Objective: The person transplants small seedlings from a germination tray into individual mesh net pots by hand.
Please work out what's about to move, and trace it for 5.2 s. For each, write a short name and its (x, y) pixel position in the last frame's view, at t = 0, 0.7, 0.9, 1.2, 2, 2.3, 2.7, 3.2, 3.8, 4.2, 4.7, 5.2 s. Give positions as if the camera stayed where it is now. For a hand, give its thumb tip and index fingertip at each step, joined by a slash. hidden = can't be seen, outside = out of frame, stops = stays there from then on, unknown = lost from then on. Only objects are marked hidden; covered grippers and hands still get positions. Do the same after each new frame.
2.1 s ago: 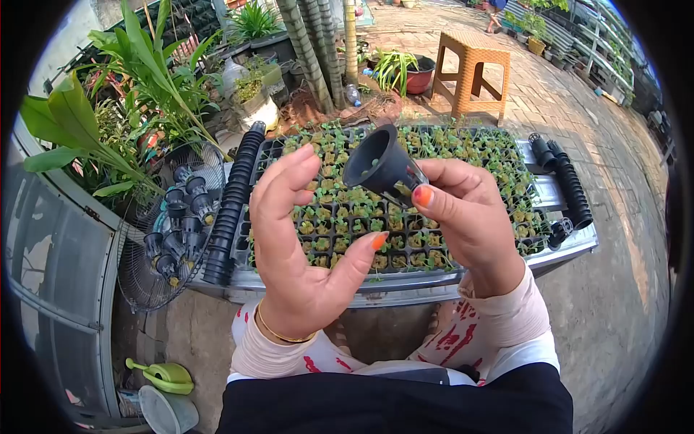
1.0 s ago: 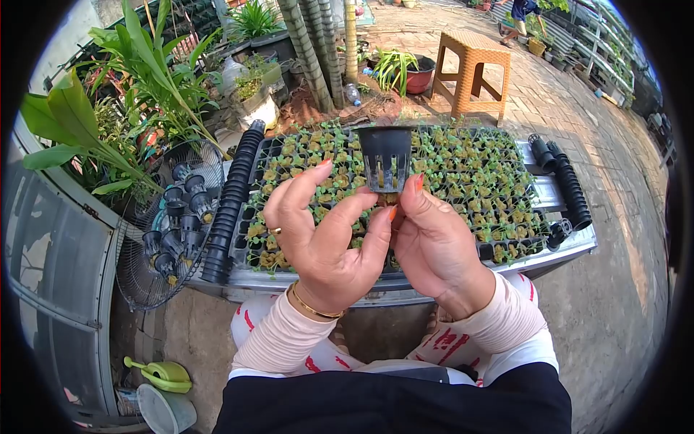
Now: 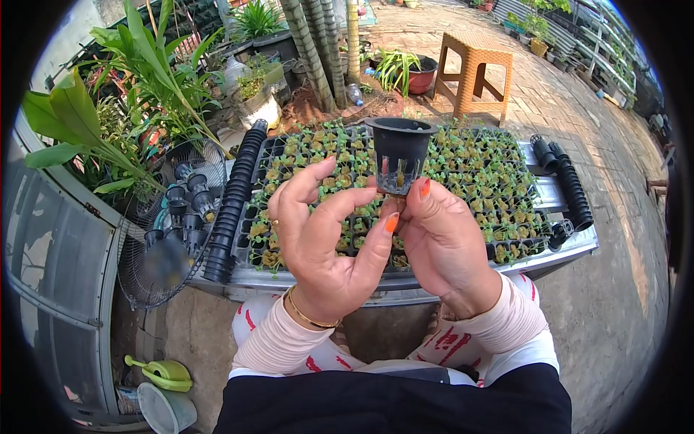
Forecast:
black mesh net pot: (400, 154) (385, 218) (356, 195) (348, 184) (354, 190) (351, 189) (353, 188) (360, 203) (380, 218) (320, 208) (187, 179) (153, 194)
seedling in rockwool plug: (398, 195) (371, 207) (367, 207) (377, 205) (380, 219) (383, 216) (385, 215) (372, 209) (367, 212) (313, 216) (198, 209) hidden
thin wooden stick: hidden (381, 149) hidden hidden hidden hidden hidden hidden (389, 135) (292, 143) hidden hidden
left hand: (386, 223)/(363, 191) (381, 252)/(338, 189) (371, 243)/(317, 173) (362, 225)/(315, 157) (375, 234)/(329, 160) (371, 234)/(325, 159) (376, 236)/(327, 158) (375, 250)/(321, 168) (366, 238)/(346, 187) (324, 245)/(277, 183) (164, 205)/(189, 179) (152, 196)/(149, 178)
right hand: (419, 182)/(391, 190) (390, 231)/(372, 180) (385, 230)/(381, 185) (388, 227)/(390, 204) (391, 230)/(399, 221) (394, 236)/(399, 223) (396, 230)/(395, 220) (401, 233)/(396, 222) (403, 269)/(392, 182) (319, 266)/(326, 185) (171, 158)/(203, 162) (137, 190)/(156, 187)

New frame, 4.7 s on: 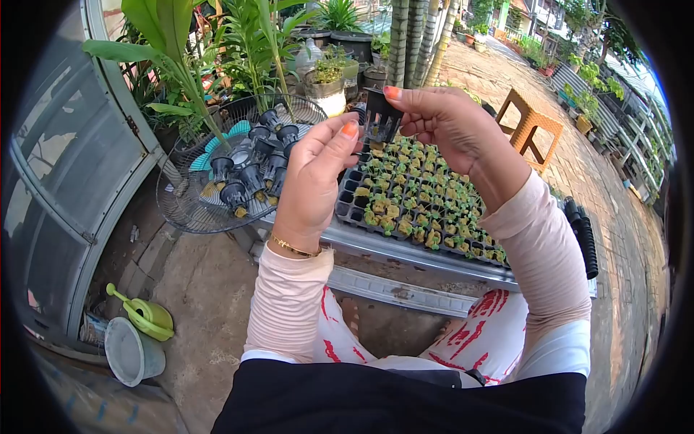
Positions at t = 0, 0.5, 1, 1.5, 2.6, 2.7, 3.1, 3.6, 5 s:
black mesh net pot: (381, 115) (265, 119) (240, 125) (254, 100) hidden hidden hidden hidden hidden
black mesh net pot: hidden hidden hidden hidden (579, 267) (585, 260) (610, 173) (402, 63) (352, 115)
thin wooden stick: hidden hidden hidden hidden hidden hidden (608, 152) (482, 57) hidden
left hand: (346, 124)/(356, 117) (267, 120)/(266, 103) (245, 129)/(230, 127) (263, 104)/(243, 98) (583, 248)/(587, 231) (580, 245)/(584, 227) (602, 187)/(592, 158) (400, 55)/(405, 42) (365, 127)/(349, 100)
right hand: (389, 91)/(395, 110) (252, 106)/(268, 115) (251, 106)/(273, 113) (286, 90)/(306, 101) (571, 278)/(575, 259) (577, 267)/(581, 253) (603, 179)/(599, 164) (496, 93)/(481, 80) (399, 131)/(397, 133)

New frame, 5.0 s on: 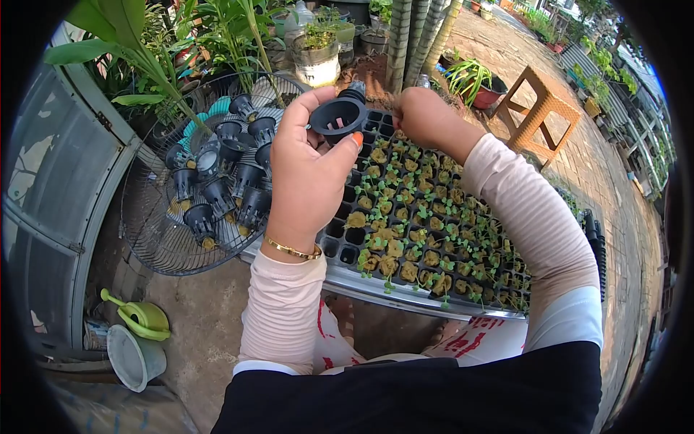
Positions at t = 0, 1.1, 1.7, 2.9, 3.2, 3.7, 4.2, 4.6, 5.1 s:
black mesh net pot: (338, 122) (318, 117) (316, 116) (314, 122) (321, 137) (400, 185) (480, 243) (527, 259) (536, 207)
seedling in rockwool plug: hidden (384, 143) (382, 142) (393, 105) (404, 110) (448, 152) (517, 204) (564, 233) (604, 240)
thin wooden stick: hidden (366, 119) (363, 118) (379, 89) (390, 90) (454, 111) (556, 165) (590, 208) (621, 226)
left hand: (359, 135)/(335, 92) (341, 127)/(315, 89) (336, 128)/(314, 89) (333, 128)/(315, 88) (335, 137)/(332, 110) (443, 158)/(431, 156) (505, 200)/(504, 198) (555, 224)/(548, 211) (529, 191)/(541, 187)
right hand: (405, 122)/(402, 124) (393, 139)/(386, 136) (390, 139)/(387, 136) (402, 101)/(410, 104) (413, 107)/(417, 106) (468, 145)/(458, 152) (552, 219)/(536, 199) (558, 261)/(574, 234) (596, 252)/(614, 238)

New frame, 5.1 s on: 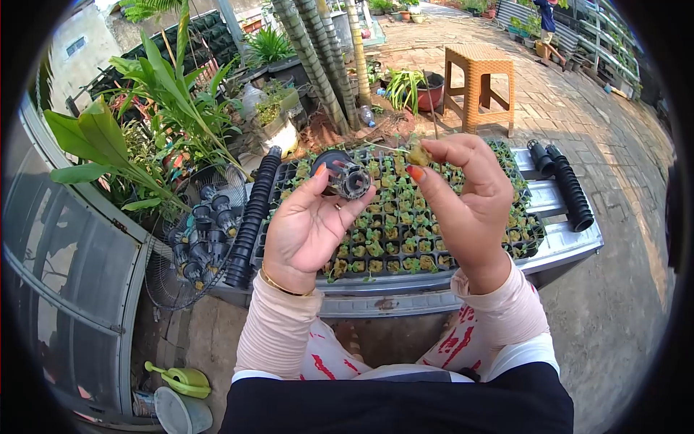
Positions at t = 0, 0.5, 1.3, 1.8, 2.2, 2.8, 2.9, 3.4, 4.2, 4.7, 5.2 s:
black mesh net pot: (342, 176) (323, 172) (348, 172) (352, 169) (364, 169) (372, 168) (370, 165) (377, 164) (369, 165) (374, 163) (402, 186)
seedling in rockwool plug: (418, 156) (386, 182) (387, 178) (386, 182) (396, 180) (403, 179) (406, 176) (406, 172) (399, 177) (396, 175) (399, 180)
thin wooden stick: (436, 129) (393, 132) (394, 135) hidden hidden hidden hidden hidden hidden (398, 145) (405, 132)
left hand: (314, 170)/(342, 159) (301, 166)/(319, 158) (328, 171)/(345, 158) (336, 169)/(349, 157) (355, 170)/(355, 154) (367, 165)/(371, 155) (364, 164)/(367, 152) (370, 170)/(361, 147) (361, 165)/(357, 147) (373, 166)/(352, 144) (403, 205)/(370, 141)
right hand: (421, 173)/(430, 145) (401, 197)/(401, 177) (400, 193)/(401, 174) (396, 196)/(396, 180) (405, 194)/(406, 180) (414, 184)/(417, 174) (415, 180)/(426, 172) (408, 175)/(403, 178) (409, 191)/(412, 173) (406, 191)/(407, 176) (397, 224)/(406, 160)

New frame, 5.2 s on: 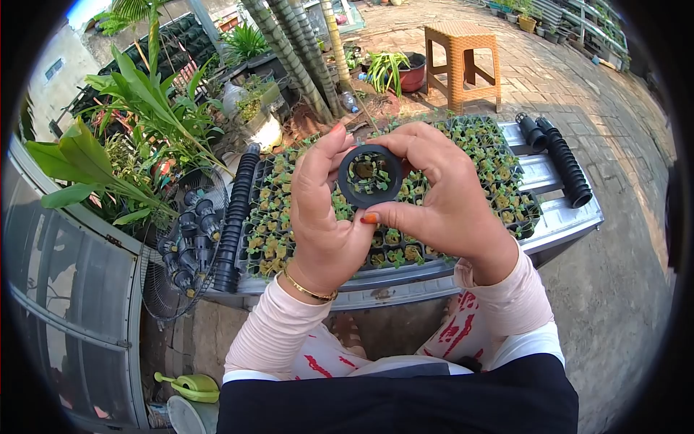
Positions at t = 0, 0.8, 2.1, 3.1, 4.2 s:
black mesh net pot: (370, 177) (383, 152) (316, 162) (132, 259) (163, 283)
seedling in rockwool plug: (367, 170) (376, 176) (316, 170) (146, 265) hidden
thin wooden stick: (368, 116) hidden hidden hidden (224, 175)
left hand: (376, 196)/(327, 130) (371, 189)/(359, 169) (326, 187)/(302, 145) (134, 260)/(133, 251) (215, 244)/(211, 230)
right hand: (368, 219)/(372, 147) (396, 123)/(392, 142) (315, 201)/(320, 151) (138, 249)/(152, 239) (241, 160)/(236, 162)

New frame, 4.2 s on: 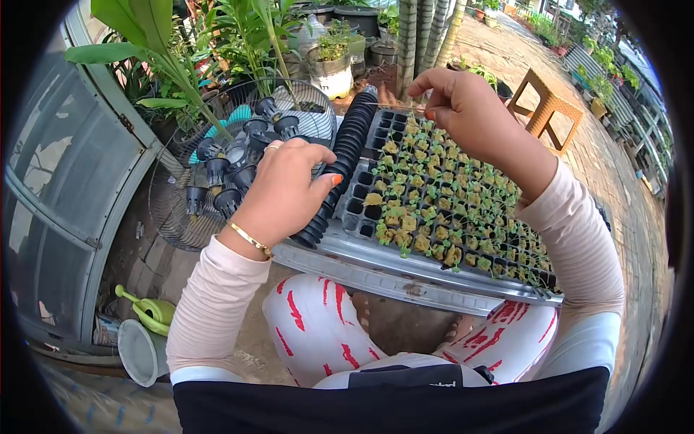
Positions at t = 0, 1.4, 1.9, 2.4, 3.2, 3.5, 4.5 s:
seedling in rockwool plug: hidden (387, 148) (386, 148) (384, 117) (588, 185) (645, 225) (658, 276)
thin wooden stick: (395, 107) hidden (399, 137) (411, 110) hidden hidden hidden
left hand: (329, 180)/(328, 160) (374, 151)/(377, 141) (374, 156)/(378, 141) (379, 121)/(378, 114) (588, 188)/(588, 175) (649, 227)/(643, 216) (604, 282)/(617, 287)
right hand: (432, 106)/(422, 103) (405, 129)/(403, 126) (412, 128)/(409, 128) (428, 104)/(427, 105) (583, 215)/(593, 182) (647, 236)/(646, 218) (659, 278)/(660, 277)

